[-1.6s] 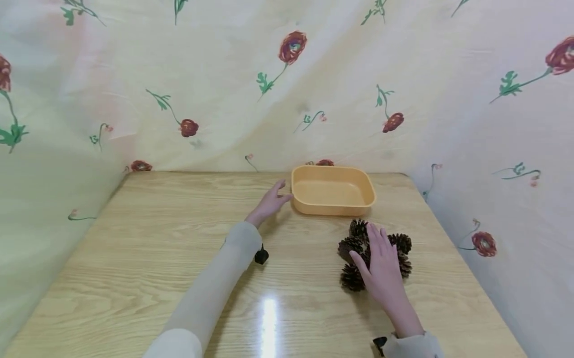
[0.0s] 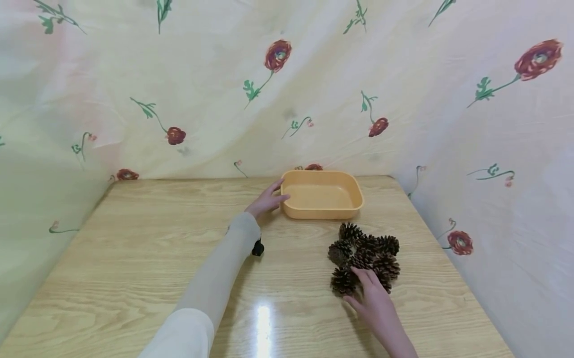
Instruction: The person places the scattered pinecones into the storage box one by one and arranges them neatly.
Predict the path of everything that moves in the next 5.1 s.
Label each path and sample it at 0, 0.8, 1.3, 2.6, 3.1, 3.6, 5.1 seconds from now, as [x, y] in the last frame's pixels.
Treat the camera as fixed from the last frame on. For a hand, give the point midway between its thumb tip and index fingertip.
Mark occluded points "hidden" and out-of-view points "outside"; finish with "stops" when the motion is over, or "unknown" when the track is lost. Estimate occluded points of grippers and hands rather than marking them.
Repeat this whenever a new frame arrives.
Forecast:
orange plastic storage box: [321, 195] [313, 199] [292, 206] [269, 224] [264, 230] [263, 236] [265, 253]
small dark pinecone: [343, 281] [343, 281] [338, 280] [330, 276] [326, 273] [325, 269] [320, 258]
left hand: [296, 187] [287, 191] [266, 199] [238, 218] [232, 225] [230, 231] [230, 250]
right hand: [358, 282] [356, 283] [350, 282] [343, 280] [339, 276] [336, 271] [332, 259]

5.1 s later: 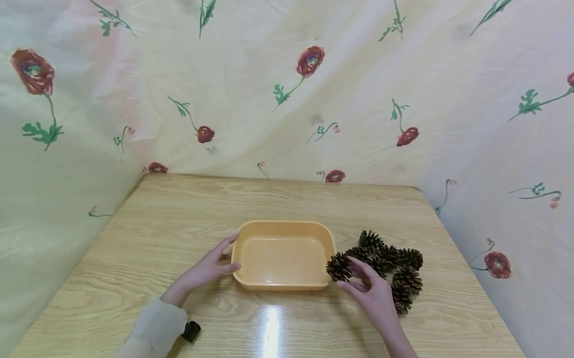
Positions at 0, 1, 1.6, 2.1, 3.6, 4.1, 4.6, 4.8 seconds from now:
small dark pinecone: [339, 266] [328, 263] [317, 257] [311, 248] [275, 242] [265, 241] [259, 241] [260, 242]
right hand: [351, 268] [342, 266] [330, 260] [325, 252] [287, 244] [276, 242] [271, 244] [271, 245]

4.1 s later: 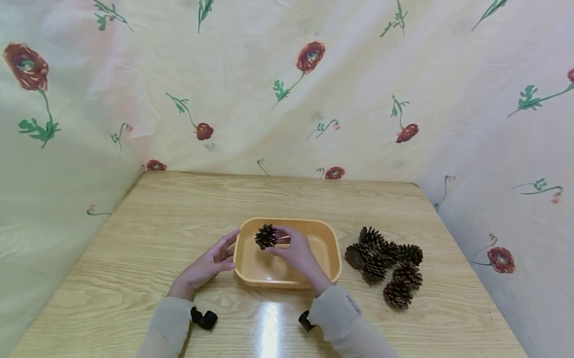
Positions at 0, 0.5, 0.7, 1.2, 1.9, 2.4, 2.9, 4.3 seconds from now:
right hand: [278, 238] [273, 240] [272, 241] [274, 243] [271, 243] [282, 238] [302, 240] [335, 245]

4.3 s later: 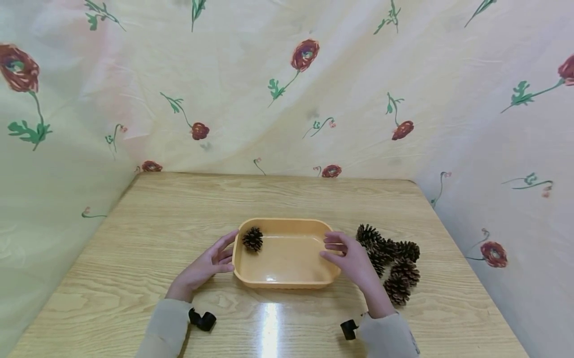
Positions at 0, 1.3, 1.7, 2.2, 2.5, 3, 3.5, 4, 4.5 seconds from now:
right hand: [332, 243] [377, 247] [390, 257] [401, 266] [405, 271] [410, 278] [415, 282] [411, 284] [407, 286]

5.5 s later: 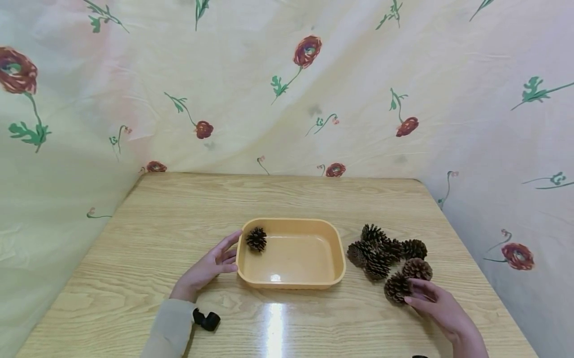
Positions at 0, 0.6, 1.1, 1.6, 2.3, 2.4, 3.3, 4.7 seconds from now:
round brown pinecone: [397, 288] [396, 288] [396, 288] [398, 282] [372, 260] [368, 257] [336, 244] [293, 241]
right hand: [418, 290] [413, 287] [413, 287] [416, 282] [389, 261] [385, 258] [352, 242] [307, 239]

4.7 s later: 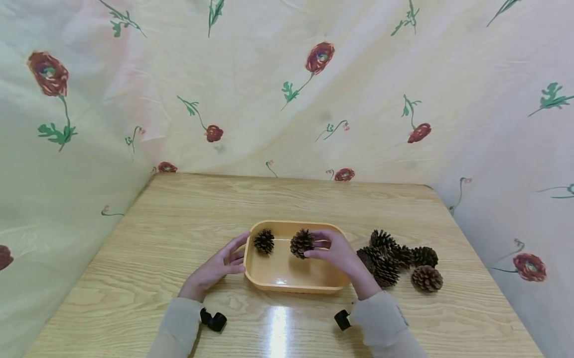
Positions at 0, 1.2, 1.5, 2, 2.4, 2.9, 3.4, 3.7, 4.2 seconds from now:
round brown pinecone: [302, 244] [289, 240] [288, 241] [285, 241] stops
right hand: [316, 243] [301, 241] [300, 241] [300, 244] [298, 245] [302, 241] [313, 239] [323, 239] [342, 244]

